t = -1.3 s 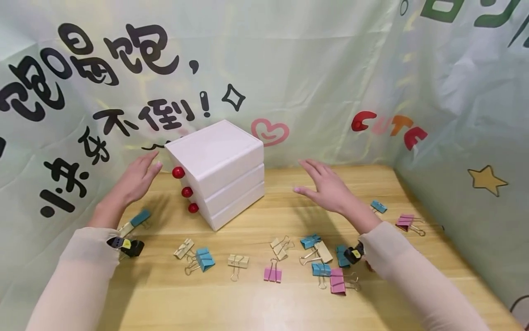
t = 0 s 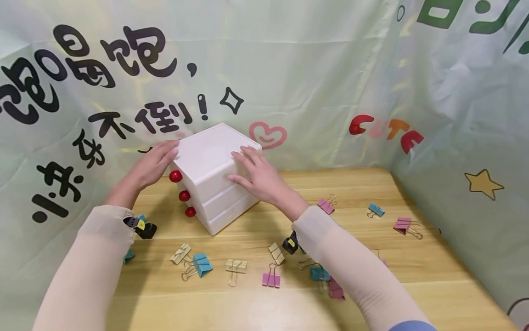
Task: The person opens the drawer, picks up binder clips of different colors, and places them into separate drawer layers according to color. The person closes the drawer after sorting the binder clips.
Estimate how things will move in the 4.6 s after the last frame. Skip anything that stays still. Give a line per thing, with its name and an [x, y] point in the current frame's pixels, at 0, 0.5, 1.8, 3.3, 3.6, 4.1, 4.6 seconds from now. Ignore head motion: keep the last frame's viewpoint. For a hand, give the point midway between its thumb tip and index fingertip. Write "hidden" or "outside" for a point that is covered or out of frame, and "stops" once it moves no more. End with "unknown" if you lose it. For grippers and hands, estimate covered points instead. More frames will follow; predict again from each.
white three-drawer cabinet with red knobs: [217, 177] [218, 178] [222, 185] [233, 188] [238, 189] [246, 189] [259, 187]
white drawer with red knob: [182, 175] [182, 175] [195, 188] [229, 201] [235, 201] [246, 201] [260, 199]
left hand: [180, 146] [180, 147] [184, 161] [200, 175] [208, 181] [221, 183] [236, 181]
right hand: [235, 165] [236, 166] [221, 190] [267, 187] [273, 186] [284, 184] [298, 181]

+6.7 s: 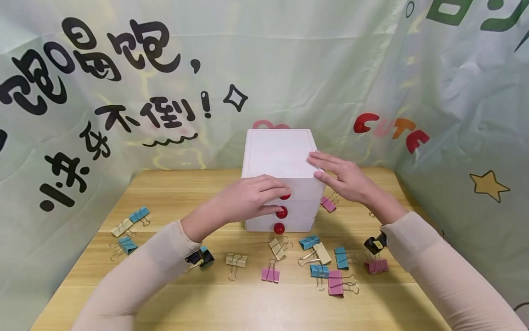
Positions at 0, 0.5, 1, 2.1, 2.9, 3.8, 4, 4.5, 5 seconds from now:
white drawer with red knob: [284, 188] [284, 189] [284, 190] [287, 216] stops
left hand: [290, 203] [293, 199] [290, 196] [295, 226] [285, 230] [218, 216] [212, 222] [210, 245] [211, 258]

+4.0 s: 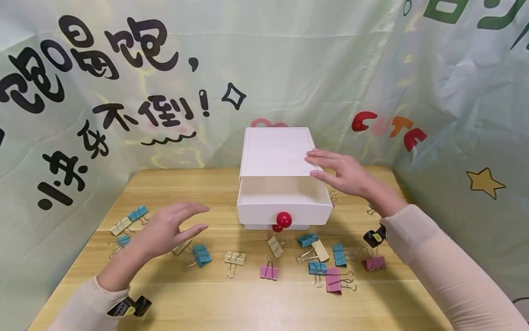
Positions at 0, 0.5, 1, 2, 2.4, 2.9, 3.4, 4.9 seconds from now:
blue binder clip: [202, 256] [202, 256] [202, 255] [204, 235] [211, 204] [237, 181] [260, 181] [282, 200]
left hand: [211, 220] [209, 243] [210, 255] [210, 236] [216, 207] [242, 183] [265, 183] [279, 205]

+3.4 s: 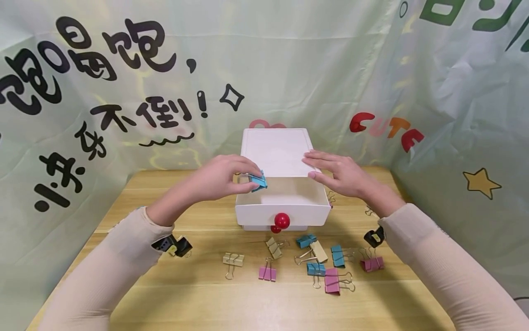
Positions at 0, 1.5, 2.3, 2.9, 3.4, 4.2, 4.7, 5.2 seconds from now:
blue binder clip: [258, 182] [280, 201] stops
left hand: [263, 184] [277, 206] [250, 189] [207, 188] [169, 190] [146, 200] [144, 207] [144, 211]

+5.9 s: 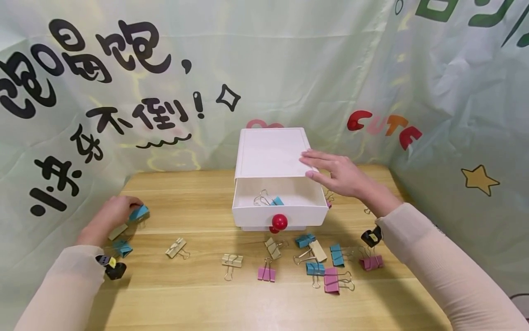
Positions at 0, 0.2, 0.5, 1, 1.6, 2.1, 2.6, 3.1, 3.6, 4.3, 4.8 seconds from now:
blue binder clip: [139, 212] [143, 208] [149, 201] [167, 189] [189, 176] [230, 176] [273, 190] [282, 198] [268, 202] stops
left hand: [143, 206] [147, 202] [153, 195] [169, 182] [187, 172] [227, 174] [272, 188] [284, 196] [286, 198] [266, 198] [220, 201]

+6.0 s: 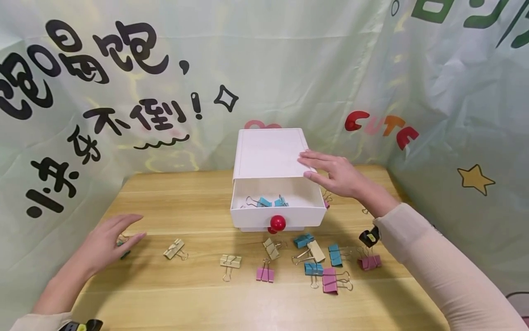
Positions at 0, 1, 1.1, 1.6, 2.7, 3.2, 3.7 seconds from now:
blue binder clip: [122, 246] [122, 246] [122, 246] [119, 248] [139, 230] [154, 219] [175, 207]
left hand: [146, 227] [132, 242] [132, 242] [130, 247] [147, 231] [161, 220] [183, 208]

